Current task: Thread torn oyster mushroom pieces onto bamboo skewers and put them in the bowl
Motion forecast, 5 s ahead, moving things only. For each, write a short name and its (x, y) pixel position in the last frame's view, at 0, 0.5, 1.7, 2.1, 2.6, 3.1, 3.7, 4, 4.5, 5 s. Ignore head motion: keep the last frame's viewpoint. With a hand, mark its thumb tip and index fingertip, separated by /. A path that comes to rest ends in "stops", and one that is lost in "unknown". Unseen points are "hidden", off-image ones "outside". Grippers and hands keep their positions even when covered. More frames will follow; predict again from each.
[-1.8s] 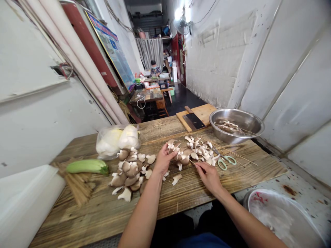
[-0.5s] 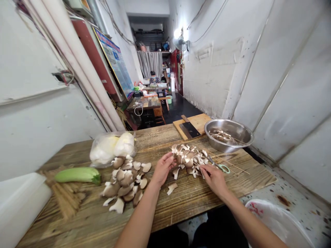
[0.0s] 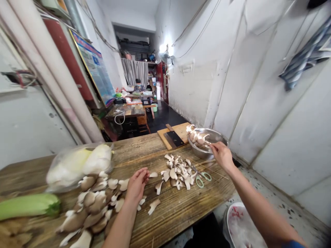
skewer full of oyster mushrooms: (198, 137) (205, 143) (169, 183) (170, 186) (169, 188) (170, 185) (169, 188) (170, 185) (169, 189) (168, 190)
left hand: (147, 171)/(146, 169) (150, 172)/(149, 170) (153, 189)/(156, 184) (158, 189)/(159, 184) (158, 188)/(159, 183) (158, 189)/(158, 179) (160, 188)/(158, 184) (149, 183)/(157, 180) (150, 185)/(149, 185) (148, 192)/(144, 202)
right hand: (211, 147)/(209, 148) (215, 143)/(218, 142) (195, 188)/(188, 186) (188, 190)/(185, 194) (186, 190)/(185, 197) (187, 190)/(183, 193) (188, 192)/(185, 198) (188, 190)/(184, 194) (188, 192)/(185, 195) (186, 194)/(184, 200)

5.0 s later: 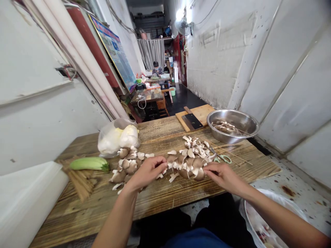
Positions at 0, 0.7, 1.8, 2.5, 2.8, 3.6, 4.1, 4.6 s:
left hand: (169, 165)/(165, 171) (177, 169)/(179, 164) (185, 171)/(184, 160) (187, 167)/(186, 161) (189, 169)/(187, 163) (185, 169)/(182, 164) (186, 172)/(184, 168) (184, 169)/(184, 165)
right hand: (204, 171)/(201, 176) (202, 171)/(199, 176) (203, 170)/(200, 176) (202, 170)/(199, 175) (201, 171)/(198, 177) (199, 171)/(197, 177) (197, 172)/(195, 179) (197, 170)/(194, 175)

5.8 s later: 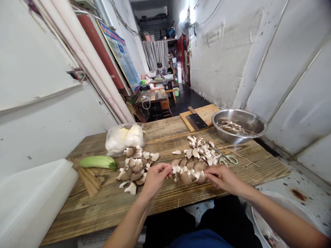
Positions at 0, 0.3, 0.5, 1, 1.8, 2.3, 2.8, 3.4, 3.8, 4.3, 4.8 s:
skewer full of oyster mushrooms: (189, 171) (189, 171) (186, 168) (221, 125) (232, 127) stops
thin bamboo skewer: hidden hidden hidden hidden hidden hidden (232, 148) (192, 166) (198, 171) (193, 169) (195, 172)
brown-capped mushroom piece: hidden hidden hidden (183, 162) (183, 162) (183, 162) (182, 162) (168, 152) (162, 153) (166, 156) (165, 157)
left hand: (172, 166)/(173, 170) (175, 166)/(175, 170) (170, 163)/(170, 166) (166, 157)/(165, 153) (168, 163)/(169, 159) (170, 163)/(171, 159) (182, 163)/(181, 164) (169, 153)/(167, 151) (162, 153)/(162, 151) (163, 157)/(162, 155) (167, 178)/(163, 171)
right hand: (204, 173)/(209, 184) (202, 174)/(209, 184) (204, 173)/(210, 183) (250, 144)/(243, 146) (249, 121)/(255, 129) (233, 153)/(235, 156) (233, 150)/(235, 152) (214, 183)/(210, 181) (220, 180)/(218, 181) (210, 175)/(212, 179) (212, 174)/(211, 176)

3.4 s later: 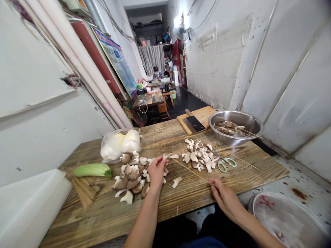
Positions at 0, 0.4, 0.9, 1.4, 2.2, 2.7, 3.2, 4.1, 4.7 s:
thin bamboo skewer: (190, 171) (197, 175) (192, 174) (193, 176) (182, 184) (181, 186) (182, 184) (192, 175) (188, 189)
broad fan-shaped mushroom piece: hidden (161, 179) (161, 179) (161, 179) (164, 171) (164, 171) (169, 174) (196, 183) (195, 201)
narrow pale mushroom piece: (177, 182) (177, 182) (177, 182) (177, 182) (177, 182) (177, 182) (177, 182) (177, 181) (176, 172)
left hand: (166, 158)/(164, 155) (159, 158)/(159, 156) (160, 162)/(159, 160) (165, 184)/(161, 177) (165, 172)/(163, 171) (164, 172)/(162, 171) (172, 174)/(169, 175) (176, 185)/(176, 183) (175, 178)/(173, 176)
right hand: (213, 188)/(209, 185) (219, 184)/(217, 185) (209, 179)/(211, 183) (211, 178)/(210, 180) (200, 204)/(190, 194) (198, 205)/(188, 195) (196, 201)/(187, 194) (204, 187)/(199, 185) (205, 203)/(197, 205)

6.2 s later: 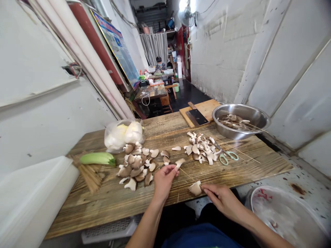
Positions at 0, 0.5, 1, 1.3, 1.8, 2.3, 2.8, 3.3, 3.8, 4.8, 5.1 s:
thin bamboo skewer: (190, 177) (187, 170) (183, 169) (189, 166) (190, 166) (187, 170) stops
broad fan-shaped mushroom piece: (195, 188) (193, 182) (189, 181) (192, 176) (194, 177) (192, 181) (191, 185) stops
narrow pale mushroom piece: (180, 163) (194, 170) (192, 170) (196, 167) (197, 170) (194, 174) stops
small white-stemmed mushroom piece: (166, 160) (166, 160) (166, 160) (166, 160) (166, 160) (166, 158) (172, 163) (171, 163) (171, 163) stops
left hand: (178, 168)/(178, 167) (190, 176)/(190, 174) (186, 172)/(187, 173) (172, 165)/(173, 166) (167, 158)/(163, 153) (166, 160)/(164, 157) (172, 162)/(170, 160) (172, 162)/(169, 159) (173, 162)/(171, 160) (174, 161)/(171, 160) (177, 161)/(173, 161)
right hand: (204, 190)/(199, 195) (202, 185)/(195, 187) (199, 184)/(192, 185) (201, 180)/(197, 181) (203, 182)/(199, 183) (200, 185)/(197, 188) (200, 188)/(197, 192) (201, 189)/(198, 193) (201, 189)/(198, 193) (201, 187)/(196, 191) (201, 187)/(196, 190)

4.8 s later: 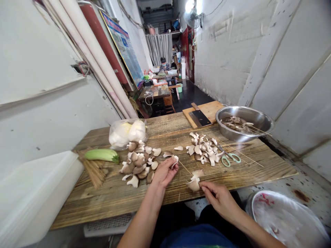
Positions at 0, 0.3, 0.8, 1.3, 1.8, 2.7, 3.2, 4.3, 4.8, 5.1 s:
thin bamboo skewer: (188, 171) (189, 171) (189, 171) (186, 165) (192, 162) (189, 165) (189, 166) (187, 166) (187, 163) (197, 162)
broad fan-shaped mushroom piece: (193, 185) (193, 184) (194, 184) (191, 178) (196, 175) (195, 178) (195, 179) (193, 179) (191, 174) (199, 171)
narrow pale mushroom piece: (198, 174) (198, 174) (199, 174) (195, 166) (200, 164) (198, 167) (198, 168) (196, 166) (196, 164) (205, 162)
small white-stemmed mushroom piece: (175, 161) (176, 162) (178, 163) (188, 170) (192, 167) (191, 172) (191, 173) (188, 172) (189, 169) (197, 165)
brown-capped mushroom piece: (167, 154) (167, 154) (167, 154) (167, 154) (168, 155) (180, 151) (181, 154) (181, 156) (189, 161) (198, 157)
left hand: (176, 160)/(174, 159) (179, 160)/(176, 160) (181, 162)/(178, 162) (188, 168)/(187, 165) (163, 154)/(164, 152) (177, 155)/(176, 153) (179, 157)/(177, 157) (179, 158)/(178, 158) (179, 160)/(180, 159) (174, 150)/(174, 150)
right hand: (202, 188)/(198, 191) (202, 187)/(197, 190) (203, 187)/(199, 193) (200, 182)/(195, 184) (202, 177)/(199, 180) (202, 181)/(198, 184) (203, 181)/(199, 186) (201, 181)/(200, 189) (200, 178)/(195, 179) (207, 175)/(201, 174)

